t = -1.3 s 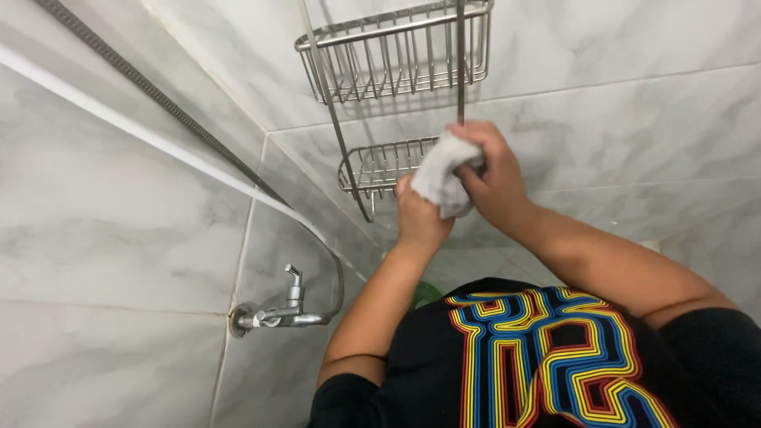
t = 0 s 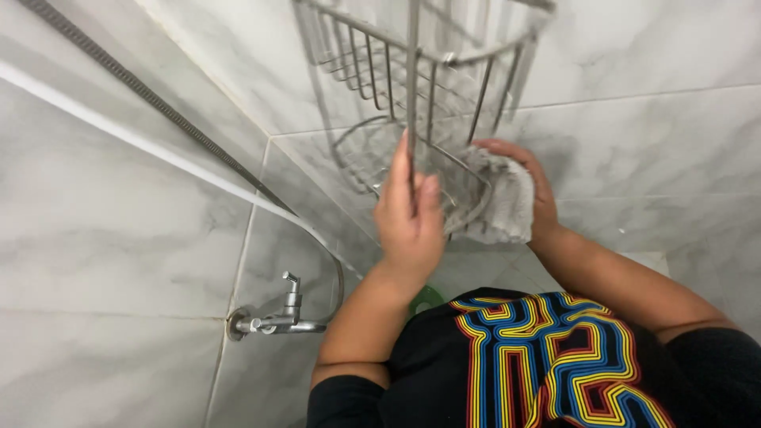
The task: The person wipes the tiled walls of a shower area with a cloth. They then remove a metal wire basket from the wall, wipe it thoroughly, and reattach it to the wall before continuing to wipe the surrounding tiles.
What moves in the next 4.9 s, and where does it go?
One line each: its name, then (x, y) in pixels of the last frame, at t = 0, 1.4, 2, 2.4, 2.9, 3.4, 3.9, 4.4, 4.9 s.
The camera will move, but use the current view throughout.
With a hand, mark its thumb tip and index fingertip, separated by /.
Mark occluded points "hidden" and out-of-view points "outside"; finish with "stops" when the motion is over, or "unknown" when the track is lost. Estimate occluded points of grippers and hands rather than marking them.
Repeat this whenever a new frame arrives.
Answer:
two-tier metal wire basket: (414, 101) (441, 123) (438, 116) (421, 121) (423, 92) (410, 92) (412, 74) (429, 73) (425, 70)
light grey cloth: (499, 200) (545, 226) (542, 221) (508, 233) (498, 188) (518, 113) (402, 123) (470, 122) (452, 80)
left hand: (432, 178)/(405, 136) (361, 133)/(363, 115) (356, 127)/(372, 95) (364, 132)/(371, 114) (295, 125)/(286, 115) (378, 36)/(375, 58) (372, 41)/(381, 32) (393, 55)/(391, 49) (421, 83)/(414, 47)
right hand: (515, 172)/(497, 145) (554, 187)/(515, 177) (554, 187)/(513, 177) (510, 208)/(485, 189) (493, 165)/(490, 145) (519, 96)/(535, 68) (408, 82)/(384, 53) (468, 124)/(472, 120) (436, 109)/(465, 61)

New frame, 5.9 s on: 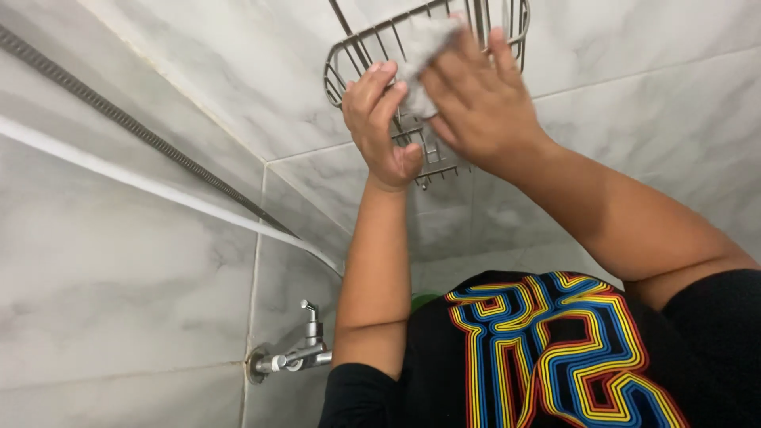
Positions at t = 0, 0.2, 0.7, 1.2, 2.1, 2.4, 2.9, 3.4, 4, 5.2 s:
two-tier metal wire basket: (428, 77) (423, 82) (412, 86) (412, 86) (412, 86) (412, 86) (404, 91) (408, 95) (419, 92) (400, 95)
light grey cloth: (424, 59) (400, 84) (441, 156) (451, 176) (447, 135) (451, 151) (401, 163) (392, 156) (431, 149) (461, 161)
left hand: (419, 138)/(406, 85) (406, 116)/(397, 99) (425, 142)/(390, 113) (420, 162)/(403, 156) (411, 164)/(397, 168) (432, 177)/(424, 163) (391, 180)/(375, 152) (406, 177)/(374, 153) (419, 173)/(388, 152) (451, 177)/(449, 142)
right hand: (424, 111)/(422, 64) (421, 133)/(405, 97) (461, 172)/(462, 142) (480, 187)/(480, 173) (535, 126)/(516, 129) (497, 155)/(504, 137) (421, 170)/(415, 166) (408, 162)/(403, 162) (454, 151)/(443, 152) (471, 178)/(455, 159)

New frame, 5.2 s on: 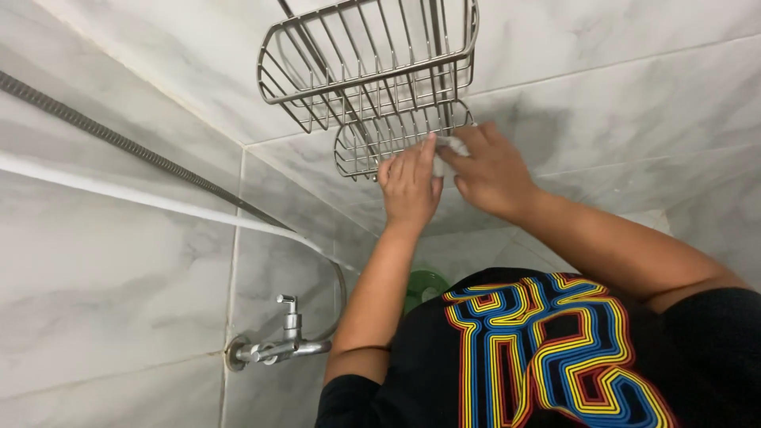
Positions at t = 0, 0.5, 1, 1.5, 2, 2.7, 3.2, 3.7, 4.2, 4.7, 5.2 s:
light grey cloth: (449, 152) (442, 165) (482, 137) (514, 132) (494, 205) (493, 197) (513, 210) (491, 203) (486, 205) (514, 181) (463, 195)
left hand: (439, 167)/(436, 133) (431, 160)/(434, 146) (432, 157)/(436, 150) (443, 173)/(440, 151) (496, 225)/(465, 177) (453, 203)/(453, 191) (465, 205)/(466, 197) (449, 204)/(459, 188) (482, 186)/(472, 160) (477, 199)/(453, 166) (459, 201)/(444, 173)
right hand: (459, 170)/(442, 151) (463, 178)/(434, 157) (498, 158)/(474, 130) (528, 140)/(523, 101) (508, 215)/(502, 131) (509, 199)/(515, 168) (527, 197)/(523, 165) (540, 196)/(555, 183) (521, 193)/(539, 159) (547, 175)/(535, 149) (518, 211)/(505, 172)

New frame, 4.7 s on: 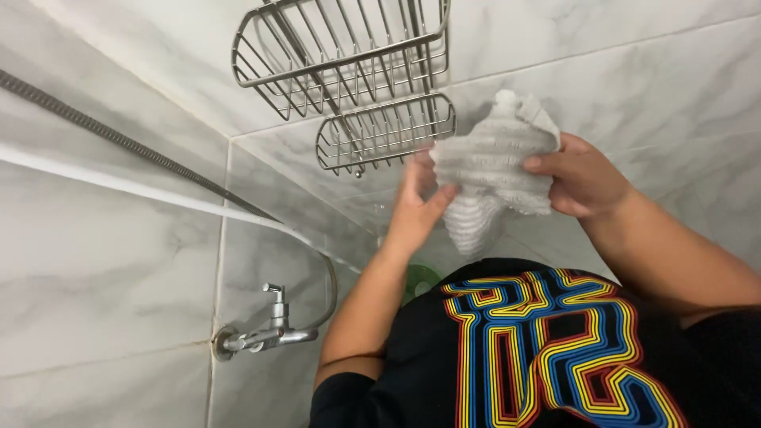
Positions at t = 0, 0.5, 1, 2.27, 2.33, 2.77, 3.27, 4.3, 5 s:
light grey cloth: (493, 166) (444, 181) (472, 174) (479, 180) (475, 182) (523, 117) outside hidden outside
left hand: (456, 185)/(433, 153) (440, 187)/(425, 160) (431, 179)/(430, 171) (446, 189)/(443, 168) (460, 192)/(453, 160) (517, 146)/(505, 99) (552, 14)/outside (473, 42)/(453, 7) (588, 36)/outside
right hand: (526, 161)/(514, 136) (498, 196)/(485, 158) (530, 153)/(494, 118) (505, 171)/(489, 162) (500, 169)/(486, 150) (507, 194)/(531, 153) (549, 6)/outside unknown

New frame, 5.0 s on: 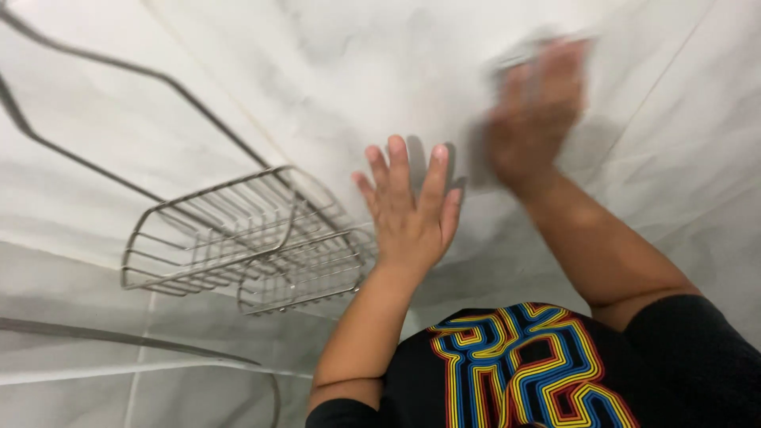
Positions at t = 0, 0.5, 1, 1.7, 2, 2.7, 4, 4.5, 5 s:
light grey cloth: (535, 69) (552, 63) (437, 108) outside (543, 84) outside hidden outside (573, 84)
left hand: (451, 183)/(435, 147) (467, 165)/(427, 115) (455, 195)/(405, 154) (458, 159)/(425, 139) (516, 128)/(458, 88) (505, 105)/(464, 74) (658, 38)/outside (652, 96)/(658, 41) (622, 139)/(565, 103)
right hand: (493, 104)/(508, 74) (506, 108)/(521, 69) (430, 137)/(410, 111) outside (506, 122)/(495, 102) outside outside (614, 33)/outside (550, 137)/(533, 104)

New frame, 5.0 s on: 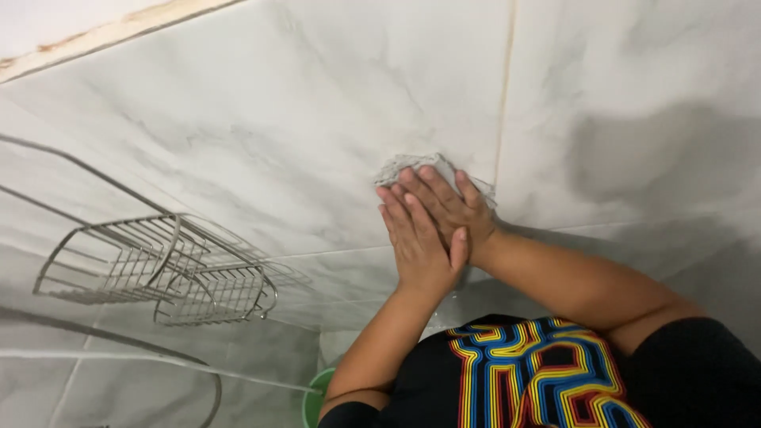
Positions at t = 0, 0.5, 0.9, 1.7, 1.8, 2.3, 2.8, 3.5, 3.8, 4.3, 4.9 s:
light grey cloth: (426, 176) (482, 163) (610, 144) (445, 181) (437, 169) (618, 59) (551, 66) (462, 75) (559, 103) (659, 107) (395, 111)
left hand: (467, 227)/(411, 192) (528, 226)/(467, 178) (633, 215)/(588, 164) (475, 231)/(418, 195) (471, 225)/(405, 186) (635, 158)/(588, 96) outside (485, 161)/(419, 110) (586, 187)/(535, 126) (657, 200)/(632, 132) (429, 180)/(352, 146)
right hand: (408, 216)/(389, 188) (459, 206)/(446, 175) (568, 188)/(581, 156) (434, 212)/(418, 188) (423, 206)/(403, 176) (569, 83)/(598, 77) outside (382, 135)/(421, 92) (524, 152)/(519, 117) (597, 147)/(627, 116) (339, 163)/(326, 134)

